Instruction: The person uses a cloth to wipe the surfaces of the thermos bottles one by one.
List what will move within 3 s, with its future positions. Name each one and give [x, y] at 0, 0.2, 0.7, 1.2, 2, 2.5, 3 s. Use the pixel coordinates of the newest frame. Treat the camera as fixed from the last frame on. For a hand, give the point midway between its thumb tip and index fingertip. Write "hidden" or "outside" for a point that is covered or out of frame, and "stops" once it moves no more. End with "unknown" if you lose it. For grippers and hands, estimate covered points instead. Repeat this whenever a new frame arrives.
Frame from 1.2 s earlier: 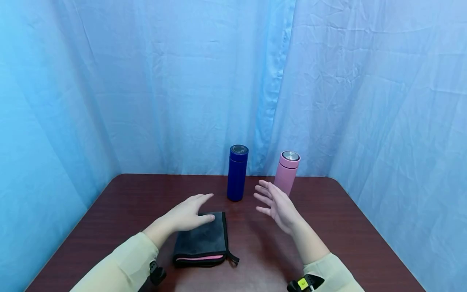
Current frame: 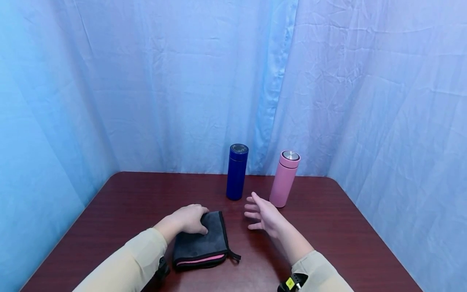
dark gray folded cloth: [201, 241] [201, 242] [201, 244] [199, 252] [202, 201] [192, 195] [182, 178]
left hand: [210, 221] [209, 223] [210, 226] [209, 230] [203, 184] [189, 177] [173, 161]
right hand: [251, 196] [251, 196] [253, 195] [253, 194] [266, 176] [271, 176] [259, 159]

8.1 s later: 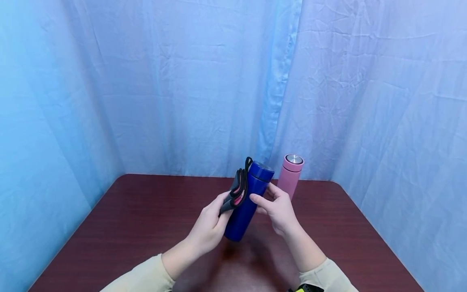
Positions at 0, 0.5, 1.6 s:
blue thermos bottle: [249, 202] [252, 200] [263, 189]
right hand: [256, 187] [260, 184] [274, 179]

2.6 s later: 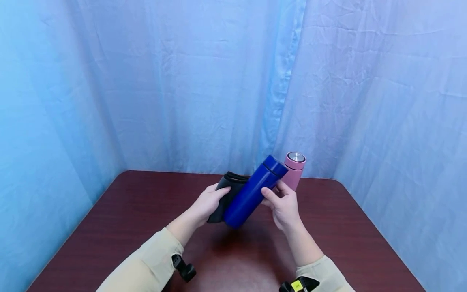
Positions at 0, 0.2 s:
dark gray folded cloth: [228, 195] [225, 213]

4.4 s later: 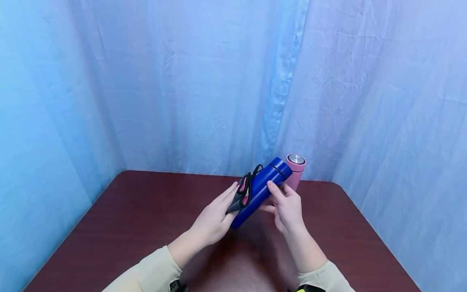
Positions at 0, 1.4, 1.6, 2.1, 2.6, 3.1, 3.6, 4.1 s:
dark gray folded cloth: [242, 194] [239, 193] [246, 194] [248, 193] [244, 203] [252, 188] [246, 195] [241, 191]
blue thermos bottle: [259, 193] [266, 187] [265, 188] [267, 188] [272, 189] [259, 202] [266, 192] [267, 194]
left hand: [241, 196] [253, 200] [249, 200] [254, 205] [244, 207] [254, 189] [250, 201] [247, 190]
right hand: [273, 178] [276, 182] [281, 181] [275, 182] [283, 180] [266, 190] [273, 186] [277, 192]

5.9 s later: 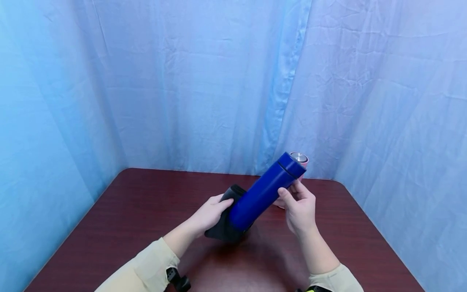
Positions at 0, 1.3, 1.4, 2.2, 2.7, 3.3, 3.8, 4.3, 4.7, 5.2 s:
dark gray folded cloth: [227, 216] [241, 194] [250, 185] [243, 198] [245, 183] [249, 197] [239, 193] [249, 197] [249, 200] [242, 196]
blue thermos bottle: [267, 192] [262, 196] [258, 202] [263, 198] [250, 210] [266, 195] [258, 204] [266, 192] [265, 197] [270, 188]
left hand: [238, 197] [247, 192] [253, 189] [249, 197] [250, 184] [251, 202] [247, 194] [256, 207] [249, 200] [257, 207]
right hand: [281, 181] [273, 185] [268, 188] [276, 185] [264, 193] [277, 182] [272, 187] [280, 182] stops

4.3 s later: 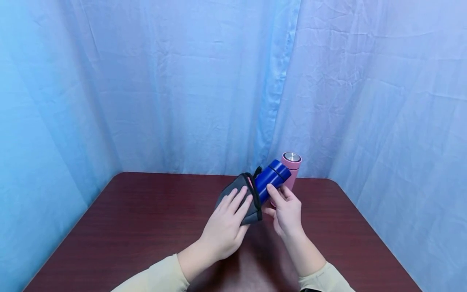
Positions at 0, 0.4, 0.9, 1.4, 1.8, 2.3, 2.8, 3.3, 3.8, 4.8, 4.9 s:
dark gray folded cloth: [243, 197] [244, 200] [236, 197] [234, 198] [248, 193] [242, 203] [246, 188] [244, 199] [236, 194] [230, 215] [230, 220]
blue thermos bottle: [260, 191] [260, 197] [264, 188] [268, 188] [267, 186] [268, 191] [251, 206] [262, 195] [255, 202] [262, 205] [265, 204]
left hand: [251, 206] [244, 200] [252, 206] [246, 208] [254, 200] [242, 202] [248, 188] [245, 201] [245, 193] [245, 202] [242, 204]
right hand: [274, 181] [277, 183] [275, 184] [287, 181] [275, 182] [282, 180] [263, 192] [271, 185] [266, 196] [275, 197] [280, 194]

